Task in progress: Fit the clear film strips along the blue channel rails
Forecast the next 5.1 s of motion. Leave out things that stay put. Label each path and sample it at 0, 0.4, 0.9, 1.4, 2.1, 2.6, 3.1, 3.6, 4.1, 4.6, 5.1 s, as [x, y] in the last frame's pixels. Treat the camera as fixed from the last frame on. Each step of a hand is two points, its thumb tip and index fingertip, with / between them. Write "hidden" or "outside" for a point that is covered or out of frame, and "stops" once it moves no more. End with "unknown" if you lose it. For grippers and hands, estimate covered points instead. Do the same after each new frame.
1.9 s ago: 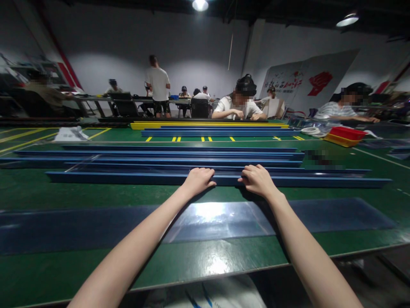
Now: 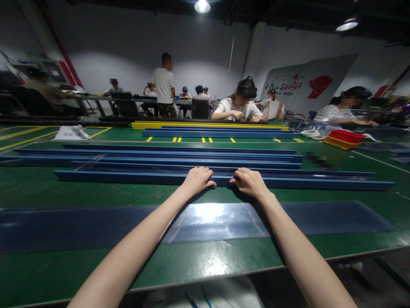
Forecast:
long blue channel rail lined with clear film: [224, 178] [232, 178] stops

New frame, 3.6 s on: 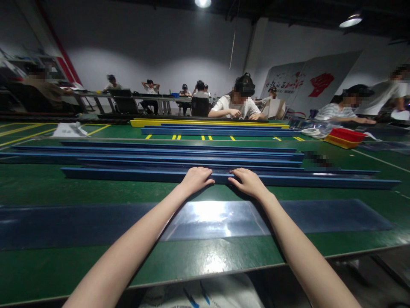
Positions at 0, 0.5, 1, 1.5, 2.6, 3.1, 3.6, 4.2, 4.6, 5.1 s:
long blue channel rail lined with clear film: [231, 176] [231, 177] [231, 177] [231, 177] [233, 177] [235, 177] [237, 177] [243, 177] [248, 178] [248, 178]
right hand: [230, 179]/[229, 177] [229, 179]/[229, 176] [229, 179]/[229, 176] [229, 179]/[229, 176] [223, 176]/[229, 178] [221, 172]/[224, 177] [221, 176]/[226, 178] [232, 177]/[234, 178] [236, 177]/[240, 178] [225, 179]/[229, 178]

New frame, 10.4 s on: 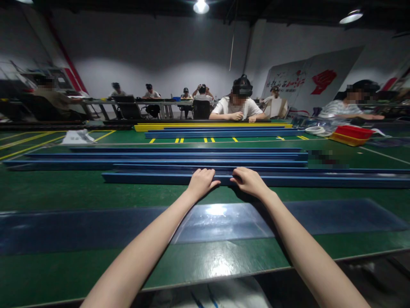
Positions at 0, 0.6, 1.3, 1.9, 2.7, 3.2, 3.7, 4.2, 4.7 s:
long blue channel rail lined with clear film: [261, 179] [261, 179] [269, 179] stops
right hand: [232, 179]/[234, 179] [233, 178]/[234, 179] [245, 178]/[246, 179] [233, 180]/[237, 179] [234, 178]/[238, 180] [235, 178]/[239, 180] [231, 182]/[232, 179] stops

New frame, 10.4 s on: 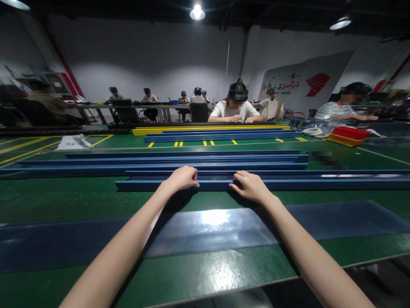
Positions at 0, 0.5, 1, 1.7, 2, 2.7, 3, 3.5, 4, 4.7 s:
long blue channel rail lined with clear film: [270, 182] [264, 186] [260, 187] [256, 187] [254, 187] [253, 187] [255, 187] stops
left hand: [198, 186]/[194, 183] [198, 192]/[193, 188] [198, 192]/[193, 189] [187, 194]/[181, 191] [187, 194]/[181, 190] [187, 194]/[184, 188] [187, 194]/[185, 188] [187, 194]/[184, 188] [187, 194]/[184, 189] [184, 192]/[178, 189]
right hand: [231, 185]/[236, 185] [227, 190]/[232, 190] [219, 192]/[224, 192] [216, 190]/[219, 191] [211, 192]/[215, 192] [202, 192]/[208, 191] [206, 193]/[209, 190] [205, 193]/[209, 190] [202, 193]/[207, 189] [202, 191]/[206, 193]

